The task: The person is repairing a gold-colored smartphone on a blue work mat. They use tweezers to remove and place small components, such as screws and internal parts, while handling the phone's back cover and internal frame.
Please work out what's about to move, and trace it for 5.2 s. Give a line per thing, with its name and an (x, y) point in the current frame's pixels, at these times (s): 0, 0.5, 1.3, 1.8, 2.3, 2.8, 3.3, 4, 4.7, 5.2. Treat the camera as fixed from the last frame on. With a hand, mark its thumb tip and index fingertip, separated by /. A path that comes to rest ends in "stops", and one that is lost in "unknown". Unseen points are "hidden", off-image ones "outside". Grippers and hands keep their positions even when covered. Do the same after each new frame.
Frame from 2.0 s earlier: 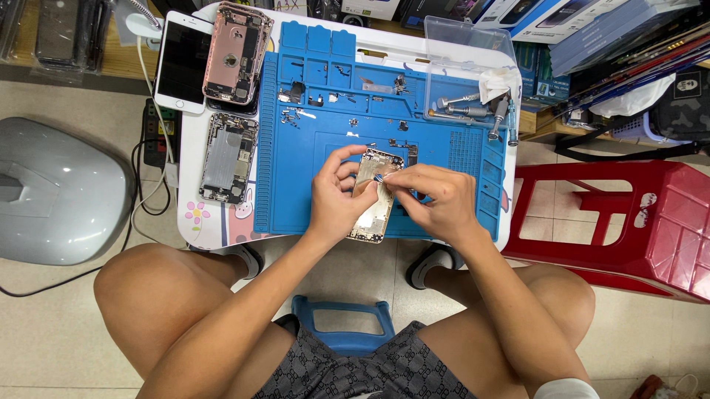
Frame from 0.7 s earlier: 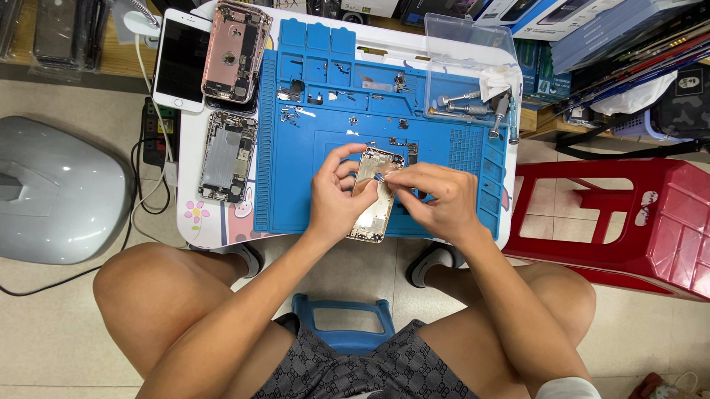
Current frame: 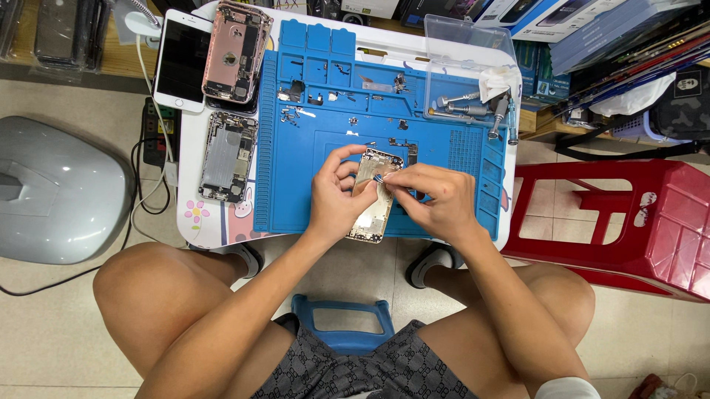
metal tweezers: (404, 190) (403, 188) (402, 189) (401, 189) (400, 190) (399, 189) (417, 182) (420, 183) (406, 187) (405, 186)
left hand: (374, 186)/(367, 150) (372, 185)/(364, 150) (372, 186)/(364, 150) (371, 184)/(363, 149) (370, 183)/(362, 147) (371, 183)/(361, 147) (374, 178)/(366, 141) (370, 177)/(353, 139) (380, 179)/(377, 151) (382, 181)/(380, 154)
right hand: (395, 179)/(384, 183) (395, 179)/(383, 182) (394, 178)/(383, 182) (391, 180)/(381, 182) (389, 180)/(380, 183) (389, 178)/(380, 182) (397, 170)/(393, 163) (405, 169)/(392, 143) (390, 177)/(388, 174) (391, 176)/(389, 177)

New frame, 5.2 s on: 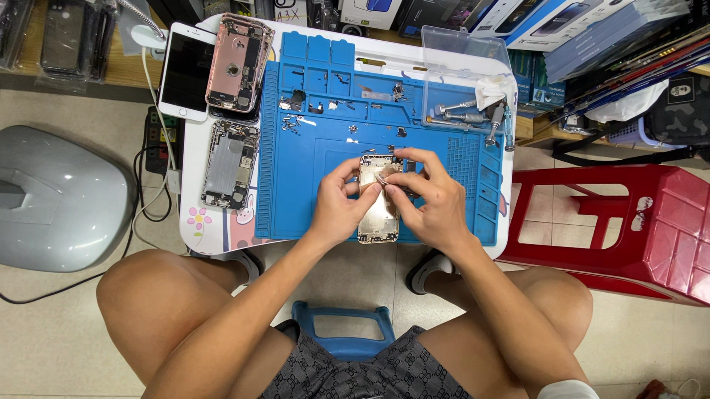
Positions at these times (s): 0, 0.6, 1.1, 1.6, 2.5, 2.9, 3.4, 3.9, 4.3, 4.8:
left hand: (382, 187)/(379, 161) (381, 186)/(379, 159) (384, 188)/(380, 160) (385, 188)/(380, 161) (383, 186)/(378, 161) (383, 187)/(379, 160) (382, 186)/(378, 160) (380, 185)/(376, 159) (374, 180)/(369, 157) (373, 181)/(362, 170)

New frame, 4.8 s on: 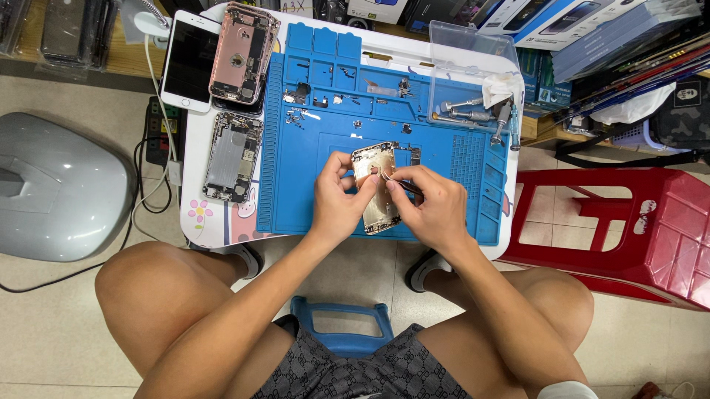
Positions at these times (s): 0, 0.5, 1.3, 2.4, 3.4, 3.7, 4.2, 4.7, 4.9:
gold phone back housing: (376, 190) (366, 173) (398, 144) (399, 150) (390, 164) (393, 167) (375, 141) (349, 164) (350, 166)
metal tweezers: (405, 185) (421, 182) (429, 174) (431, 181) (438, 182) (432, 177) (391, 217) (390, 255) (403, 258)
left hand: (376, 178)/(365, 166) (365, 158)/(353, 143) (382, 169)/(380, 157) (380, 171)/(382, 160) (395, 200)/(390, 155) (389, 182)/(386, 165) (368, 172)/(387, 170) (324, 137)/(372, 127) (319, 136)/(378, 128)
right hand: (393, 178)/(392, 180) (397, 181)/(395, 187) (408, 167)/(406, 172) (409, 170)/(410, 179) (417, 172)/(406, 171) (418, 176)/(406, 163) (393, 191)/(380, 184) (371, 226)/(355, 206) (377, 243)/(363, 208)

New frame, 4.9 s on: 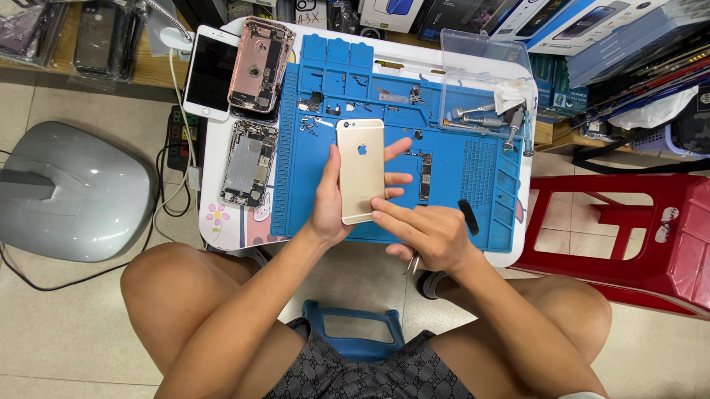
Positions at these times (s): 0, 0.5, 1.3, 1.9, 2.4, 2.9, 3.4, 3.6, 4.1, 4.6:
gold phone back housing: (362, 172) (381, 182) (372, 180) (377, 184) (378, 184) (386, 193) (391, 202) (384, 190) (384, 187) (393, 178)
metal tweezers: (413, 263) (392, 259) (425, 265) (425, 259) (426, 254) (423, 241) (419, 241) (427, 244) (428, 236) (438, 188)
left hand: (332, 143)/(389, 135) (350, 151)/(418, 162) (344, 147)/(405, 153) (348, 152)/(407, 152) (354, 160)/(406, 162) (370, 166)/(400, 140) (379, 172)/(410, 148) (368, 162)/(399, 136) (380, 169)/(400, 140) (414, 206)/(397, 142)
right hand: (388, 247)/(374, 213) (375, 232)/(360, 204) (398, 244)/(390, 228) (403, 239)/(392, 220) (400, 238)/(394, 218) (400, 224)/(389, 196) (395, 221)/(388, 192) (401, 226)/(392, 196) (401, 217)/(388, 197) (415, 186)/(418, 177)

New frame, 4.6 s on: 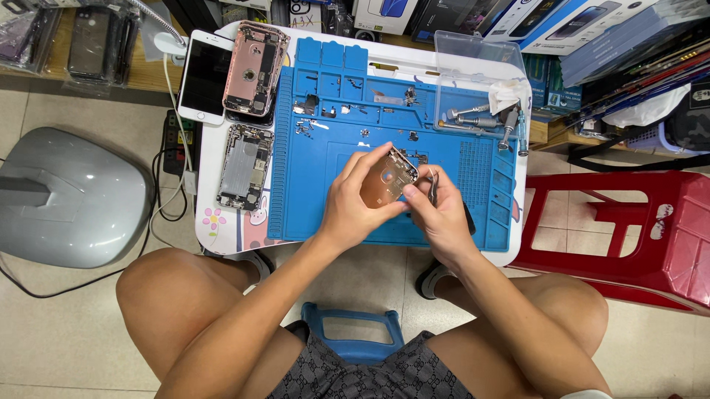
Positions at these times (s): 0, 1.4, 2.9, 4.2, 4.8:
gold phone back housing: (387, 180) (378, 189) (377, 185) (385, 216) (391, 218)
metal tweezers: (433, 188) (431, 190) (428, 191) (415, 194) (414, 196)
small round metal logo plate: (387, 175) (377, 167) (378, 166) hidden (370, 181)
left hand: (409, 207)/(390, 144) (389, 179)/(378, 150) (385, 177)/(374, 153) (392, 199)/(389, 205) (395, 202)/(389, 210)
right hand: (410, 187)/(413, 178) (402, 190)/(404, 179) (399, 190)/(401, 180) (402, 184)/(404, 188) (403, 191)/(407, 193)

